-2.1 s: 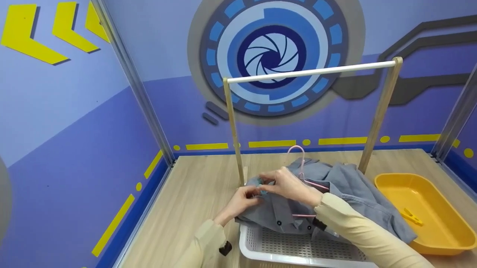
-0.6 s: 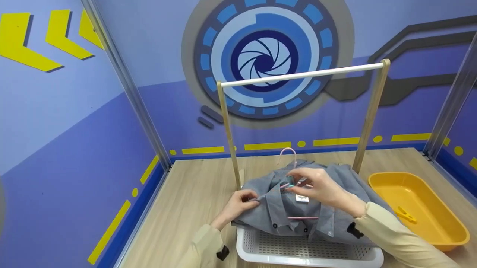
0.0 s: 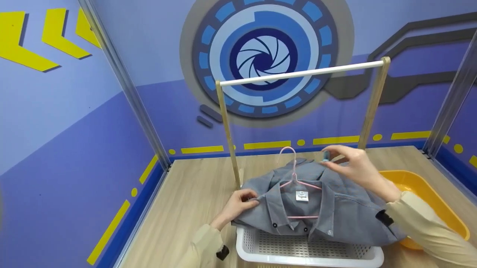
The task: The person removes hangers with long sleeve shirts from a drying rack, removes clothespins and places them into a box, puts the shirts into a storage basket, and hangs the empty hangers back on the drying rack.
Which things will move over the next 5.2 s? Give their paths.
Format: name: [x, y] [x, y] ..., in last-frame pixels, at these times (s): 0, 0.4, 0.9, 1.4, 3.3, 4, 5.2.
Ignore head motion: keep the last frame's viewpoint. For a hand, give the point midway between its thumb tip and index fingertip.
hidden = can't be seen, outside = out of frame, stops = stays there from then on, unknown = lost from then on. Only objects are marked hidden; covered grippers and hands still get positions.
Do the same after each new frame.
teal clothespin: [326, 156] [350, 147] [369, 151] [381, 157] [417, 208] stops
right hand: [325, 162] [349, 153] [368, 155] [379, 161] [403, 198] [359, 176] [342, 201]

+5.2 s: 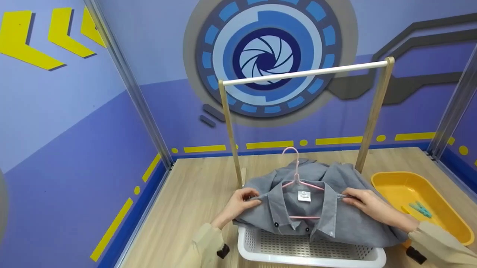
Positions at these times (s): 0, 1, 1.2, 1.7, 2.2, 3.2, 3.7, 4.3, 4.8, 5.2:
gray long sleeve shirt: [320, 205] [320, 203] [320, 203] [317, 202] [313, 202] stops
pink hanger: [298, 188] [301, 184] [302, 183] [298, 183] [296, 178] [291, 181] [285, 183] stops
left hand: [262, 201] [251, 200] [256, 196] [271, 189] [285, 180] [286, 183] [279, 181] stops
right hand: [345, 202] [348, 199] [348, 198] [343, 197] [340, 195] [338, 195] [343, 194] [353, 196] [335, 188] [326, 189]

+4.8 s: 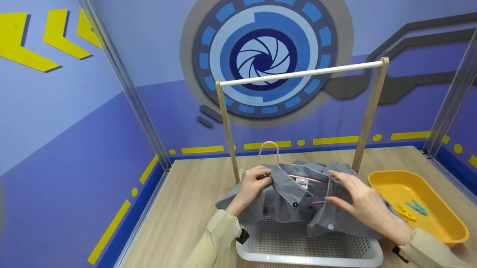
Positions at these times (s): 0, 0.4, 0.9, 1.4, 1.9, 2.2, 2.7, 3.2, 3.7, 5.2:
pink hanger: [282, 180] [281, 179] [283, 181] [287, 184] [286, 185] [285, 183] [281, 178] [282, 177] [282, 177] [272, 173]
left hand: [277, 178] [277, 177] [278, 178] [281, 179] [281, 181] [280, 180] [278, 175] [279, 174] [280, 175] [269, 170]
right hand: [332, 187] [323, 188] [334, 190] [345, 202] [351, 198] [350, 193] [347, 182] [335, 187] [334, 181] [357, 182]

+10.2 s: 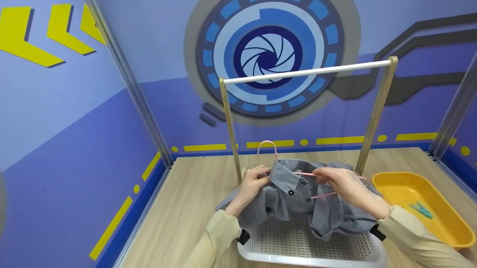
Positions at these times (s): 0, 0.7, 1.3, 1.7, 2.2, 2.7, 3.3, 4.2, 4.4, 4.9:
gray long sleeve shirt: [302, 199] [303, 200] [307, 201] [308, 200] [307, 200] [308, 202] [310, 204] [308, 208] stops
pink hanger: [279, 179] [290, 176] [312, 163] [326, 155] [346, 136] [345, 129] [344, 128] [345, 128] [345, 129] [349, 126]
left hand: [278, 175] [281, 174] [270, 171] [261, 170] [258, 170] [276, 177] [307, 196] [312, 212] [300, 189] [264, 149]
right hand: [321, 178] [331, 177] [356, 166] [374, 159] [392, 147] [387, 145] [384, 145] [385, 145] [386, 145] [389, 143]

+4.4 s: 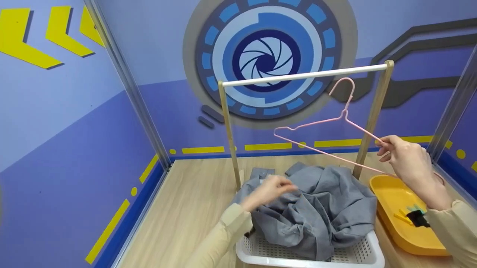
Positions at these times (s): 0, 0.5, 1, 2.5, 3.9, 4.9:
pink hanger: [343, 131] [346, 128] [348, 123] [350, 112] [347, 117] [348, 120]
left hand: [298, 191] [262, 151] [235, 130] [231, 115] stops
right hand: [383, 147] [386, 145] [388, 139] [387, 127] [379, 131] [324, 177]

